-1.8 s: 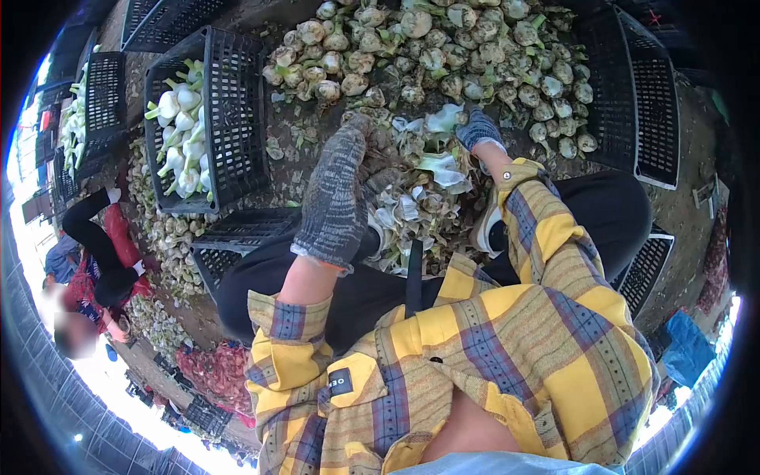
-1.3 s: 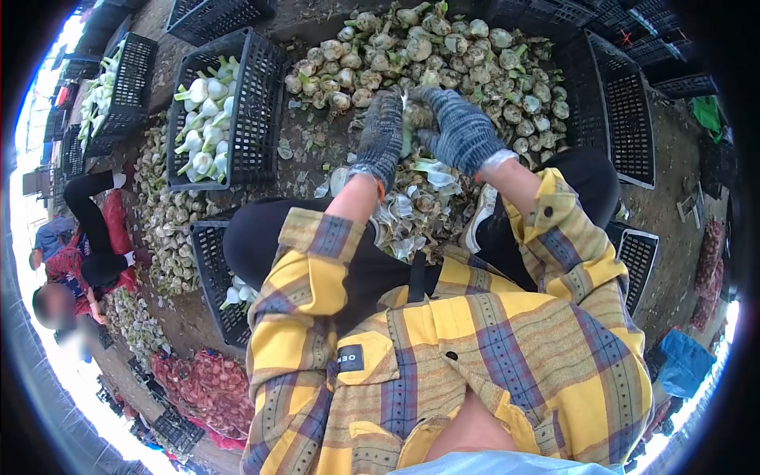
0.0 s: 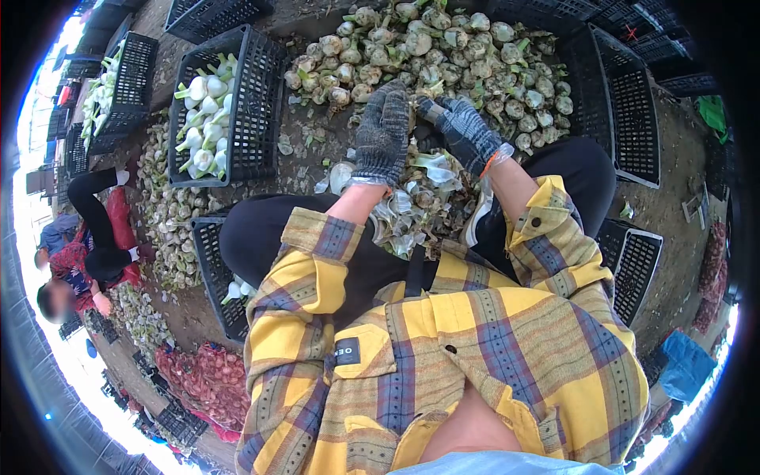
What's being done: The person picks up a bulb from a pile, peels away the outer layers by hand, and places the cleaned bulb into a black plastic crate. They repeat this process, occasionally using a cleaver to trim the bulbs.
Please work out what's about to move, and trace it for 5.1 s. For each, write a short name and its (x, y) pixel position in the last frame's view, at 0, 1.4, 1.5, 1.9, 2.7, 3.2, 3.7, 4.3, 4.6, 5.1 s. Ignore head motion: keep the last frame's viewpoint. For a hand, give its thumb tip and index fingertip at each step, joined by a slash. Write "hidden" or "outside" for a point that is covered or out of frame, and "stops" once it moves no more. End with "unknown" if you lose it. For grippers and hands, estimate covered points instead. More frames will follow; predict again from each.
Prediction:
garlic bulb with green stem: (413, 109) (412, 113) (409, 113) (393, 110) (403, 125) (404, 123) (406, 119) (399, 117) (399, 110) (361, 108)
left hand: (397, 105)/(395, 89) (399, 96)/(411, 102) (407, 98)/(411, 99) (386, 96)/(391, 98) (403, 100)/(399, 88) (398, 96)/(402, 98) (406, 92)/(408, 96) (387, 86)/(397, 85) (384, 87)/(387, 92) (347, 72)/(359, 78)
right hand: (419, 104)/(415, 118) (433, 98)/(431, 91) (429, 103)/(425, 101) (437, 99)/(429, 101) (420, 115)/(411, 121) (422, 118)/(416, 122) (426, 114)/(433, 112) (418, 109)/(413, 110) (432, 105)/(428, 101) (423, 129)/(423, 109)

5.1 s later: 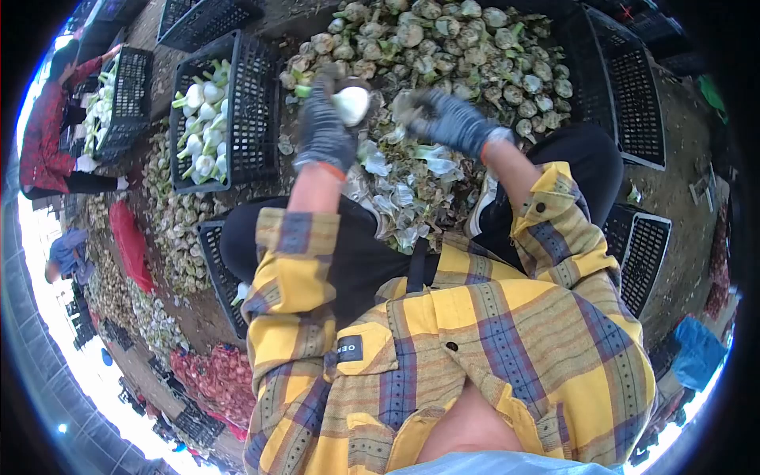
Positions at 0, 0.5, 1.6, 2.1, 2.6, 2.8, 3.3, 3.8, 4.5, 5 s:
garlic bulb with green stem: (349, 104) (234, 254) hidden hidden hidden hidden hidden hidden hidden hidden
garlic bulb with green stem: hidden hidden (410, 52) (420, 95) (418, 97) (415, 96) (413, 99) (406, 88) (410, 94) (418, 97)
left hand: (331, 69)/(345, 74) (218, 232)/(219, 234) (224, 62)/(228, 52) (393, 76)/(405, 66) (402, 85)/(399, 75) (391, 83)/(391, 75) (387, 91)/(390, 80) (433, 90)/(388, 67) (406, 86)/(411, 90) (417, 90)/(422, 83)
right hand: (414, 120)/(414, 100) (430, 94)/(438, 90) (414, 32)/(426, 33) (447, 71)/(435, 87) (430, 89)/(423, 95) (430, 86)/(421, 95) (427, 89)/(418, 93) (435, 84)/(436, 87) stops

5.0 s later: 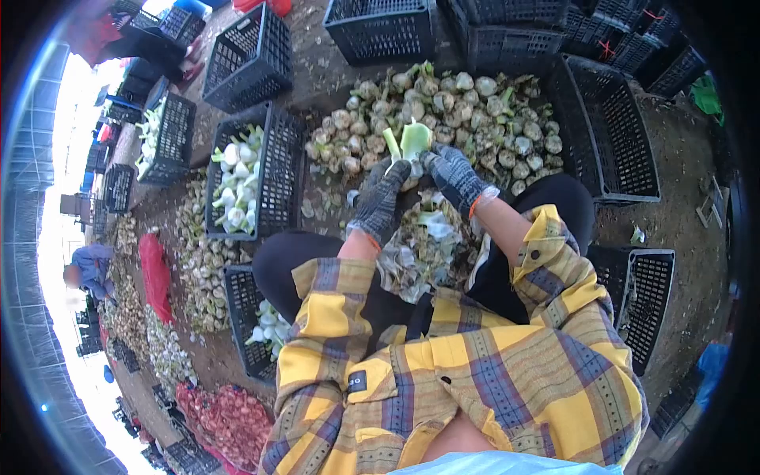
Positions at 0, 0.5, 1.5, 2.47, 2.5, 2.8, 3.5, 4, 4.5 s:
garlic bulb with green stem: (404, 170) (394, 171) (391, 174) (400, 174) (400, 176) (397, 175) (393, 179) (376, 174) (330, 183)
left hand: (400, 164)/(406, 158) (384, 154)/(391, 157) (384, 160)/(393, 158) (380, 158)/(382, 159) (378, 157)/(381, 158) (379, 160)/(388, 166) (373, 156)/(386, 158) (353, 160)/(363, 157) (294, 168)/(323, 158)
right hand: (421, 156)/(419, 159) (419, 159)/(416, 160) (402, 174)/(414, 181) (414, 170)/(411, 167) (414, 172)/(410, 169) (408, 179)/(409, 172) (411, 178)/(406, 172) (416, 164)/(415, 150) (404, 208)/(390, 188)

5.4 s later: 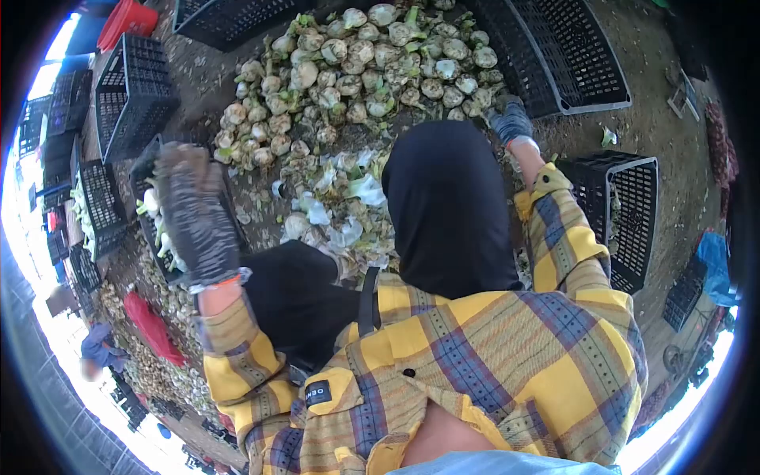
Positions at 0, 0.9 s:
unpeeled garlic bulb: (498, 107) (364, 35)
left hand: (182, 173)/(173, 151) (274, 118)/(286, 101)
right hand: (490, 106)/(505, 95) (370, 45)/(373, 10)

